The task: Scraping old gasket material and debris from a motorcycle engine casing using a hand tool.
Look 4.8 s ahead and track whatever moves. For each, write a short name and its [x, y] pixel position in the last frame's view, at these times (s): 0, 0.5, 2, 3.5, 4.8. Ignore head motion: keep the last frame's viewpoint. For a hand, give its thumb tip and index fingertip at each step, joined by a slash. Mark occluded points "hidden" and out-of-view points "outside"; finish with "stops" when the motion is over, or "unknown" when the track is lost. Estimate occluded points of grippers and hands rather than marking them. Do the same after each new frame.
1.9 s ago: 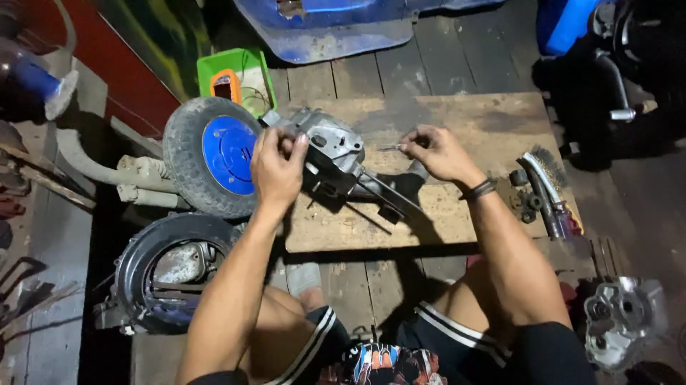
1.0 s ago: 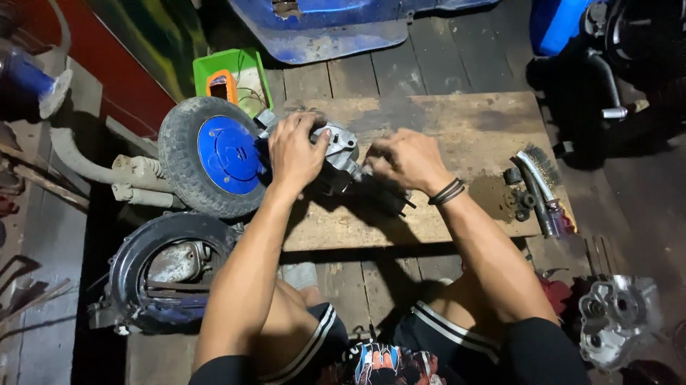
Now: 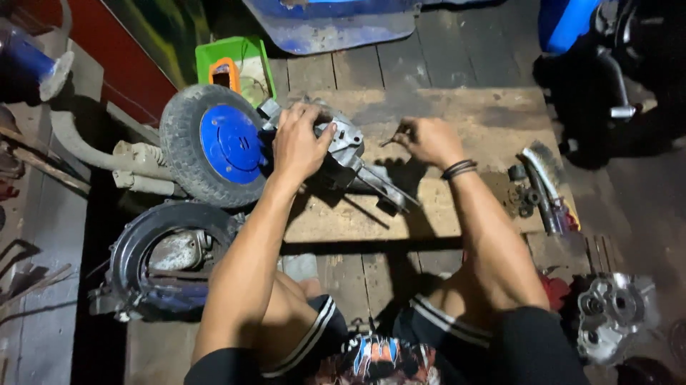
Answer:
thin metal scraper blade: [391, 140] [389, 150] [389, 147] [365, 161] [370, 166]
left hand: [332, 128]/[323, 119] [329, 127]/[324, 122] [330, 131]/[324, 120] [337, 158]/[336, 156] [338, 154]/[338, 150]
right hand: [399, 137]/[401, 134] [389, 147]/[396, 150] [393, 147]/[400, 150] [369, 162]/[369, 156] [377, 161]/[381, 158]

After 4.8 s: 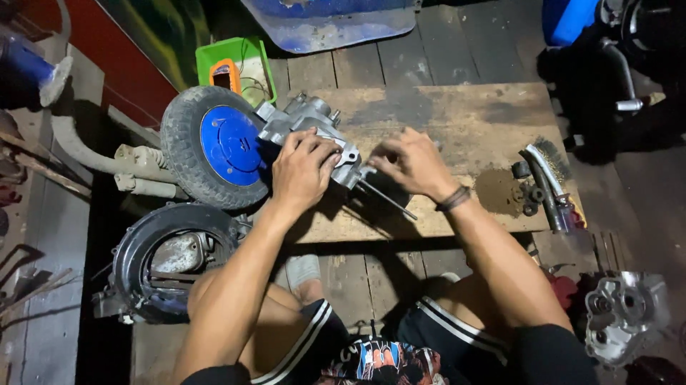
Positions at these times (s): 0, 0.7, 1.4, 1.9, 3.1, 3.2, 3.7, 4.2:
grey metal engine casing: [330, 148] [337, 147] [326, 154] [318, 157] [311, 165] [311, 168] [314, 167] [325, 163]
thin metal scraper blade: [369, 167] [384, 124] [373, 169] [362, 189] [358, 202] [358, 193] [363, 198] [376, 182]
left hand: [336, 155]/[335, 151] [337, 142]/[336, 137] [330, 174]/[329, 170] [326, 187]/[326, 184] [317, 208]/[316, 208] [319, 208]/[317, 207] [321, 204]/[319, 202] [331, 181]/[330, 178]
right hand: [375, 162]/[379, 158] [383, 121]/[386, 120] [388, 169]/[391, 167] [365, 189]/[368, 185] [362, 202]/[366, 200] [361, 194]/[369, 190] [375, 197]/[378, 194] [396, 196]/[392, 184]

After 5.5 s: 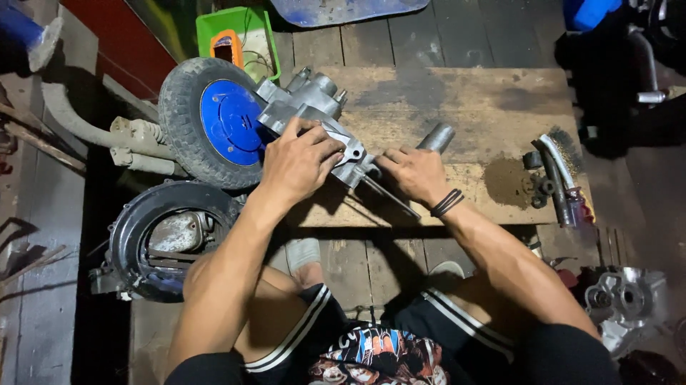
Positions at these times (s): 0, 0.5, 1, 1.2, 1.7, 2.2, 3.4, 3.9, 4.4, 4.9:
grey metal engine casing: [332, 137] [333, 137] [335, 136] [335, 136] [337, 137] [334, 136] [309, 157] stops
thin metal scraper blade: [373, 164] [368, 161] [370, 159] [371, 159] [368, 156] [370, 160] [357, 138] [327, 147] [344, 151] [354, 154]
left hand: [338, 153]/[338, 150] [339, 153]/[338, 149] [340, 151]/[339, 147] [340, 154]/[339, 148] [341, 154]/[340, 149] [338, 155]/[337, 151] [313, 223]/[305, 217] [311, 234]/[301, 231] [314, 229]/[305, 226] [312, 233]/[300, 234]
right hand: [386, 168]/[383, 163] [382, 164]/[379, 164] [383, 162]/[381, 162] [383, 168]/[387, 163] [378, 167]/[380, 161] [376, 173]/[378, 165] [380, 135]/[373, 130] [341, 150]/[342, 136] [349, 153]/[351, 154] [363, 145]/[367, 147]

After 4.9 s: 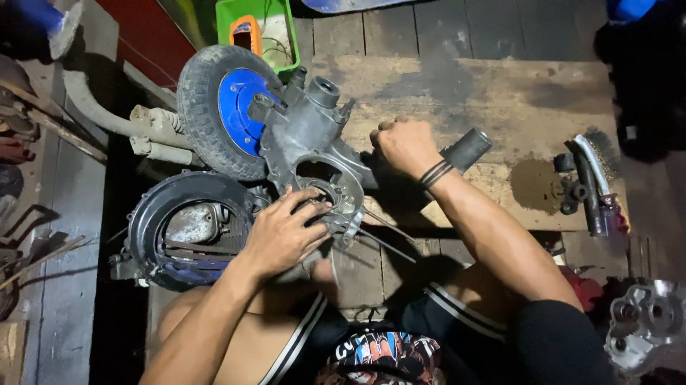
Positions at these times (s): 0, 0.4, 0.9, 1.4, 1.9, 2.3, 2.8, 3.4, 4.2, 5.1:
thin metal scraper blade: [374, 150] [370, 149] [384, 150] [387, 149] [377, 160] [406, 152] [398, 139] [418, 140] [411, 143] [432, 135]
left hand: [329, 234]/[316, 233] [328, 236]/[315, 235] [330, 239]/[317, 238] [327, 242]/[316, 242] [327, 239]/[315, 240] [329, 239]/[317, 240] [331, 235]/[318, 235] [330, 236]/[319, 238] [331, 232]/[318, 233] [332, 224]/[324, 220]
right hand: [384, 141]/[388, 143] [379, 144]/[388, 146] [400, 140]/[405, 148] [404, 139]/[411, 140] [389, 160]/[395, 157] [422, 143]/[428, 148] [411, 128]/[418, 135] [426, 129]/[429, 136] [418, 137]/[425, 147] [441, 130]/[443, 135]

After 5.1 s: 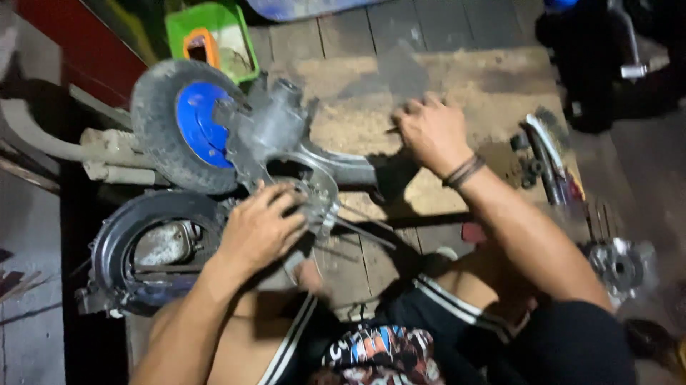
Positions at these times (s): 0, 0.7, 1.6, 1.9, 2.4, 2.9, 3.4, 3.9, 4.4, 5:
grey metal engine casing: [297, 156] [301, 149] [330, 144] [332, 146] [332, 143] [334, 136] [335, 127] [337, 125] stops
thin metal scraper blade: [392, 129] [406, 133] [447, 135] [444, 145] [429, 154] [430, 144] [429, 138] [424, 144] [422, 147] [427, 136]
left hand: [305, 228]/[296, 224] [309, 194]/[303, 186] [322, 155]/[311, 149] [324, 155]/[313, 149] [320, 154]/[306, 150] [325, 142]/[311, 139] [326, 127]/[310, 120] [326, 120]/[312, 115] [327, 117]/[315, 113] [325, 112]/[317, 108]
right hand: [400, 124]/[402, 128] [415, 119]/[419, 124] [457, 143]/[460, 152] [450, 153]/[456, 156] [434, 145]/[435, 141] [428, 143]/[430, 140] [426, 136]/[433, 140] [426, 141]/[431, 142] [425, 146]/[429, 148] [429, 139]/[433, 135]

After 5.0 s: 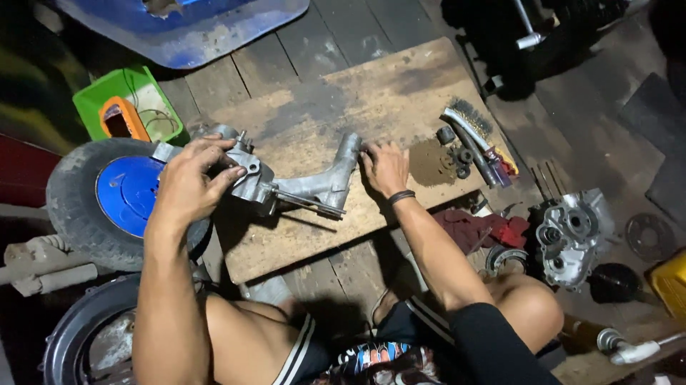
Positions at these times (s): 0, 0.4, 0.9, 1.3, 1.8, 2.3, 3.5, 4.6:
grey metal engine casing: [255, 176] [256, 175] [256, 175] [258, 172] [258, 173] [258, 173] [260, 186] [270, 199]
thin metal scraper blade: [361, 152] [359, 164] [361, 162] [357, 171] [358, 174] [359, 176] [429, 180] [501, 146]
left hand: [239, 173]/[230, 171] [243, 172]/[231, 169] [242, 171]/[233, 169] [241, 169]/[233, 169] [242, 170]/[234, 168] [242, 169]/[234, 168] [260, 170]/[245, 156] [293, 154]/[294, 133]
right hand: [363, 155]/[367, 149] [359, 166]/[364, 161] [360, 161]/[366, 161] [359, 171]/[361, 168] [361, 172]/[361, 171] [363, 176]/[364, 176] [442, 191]/[449, 183] [497, 150]/[496, 145]

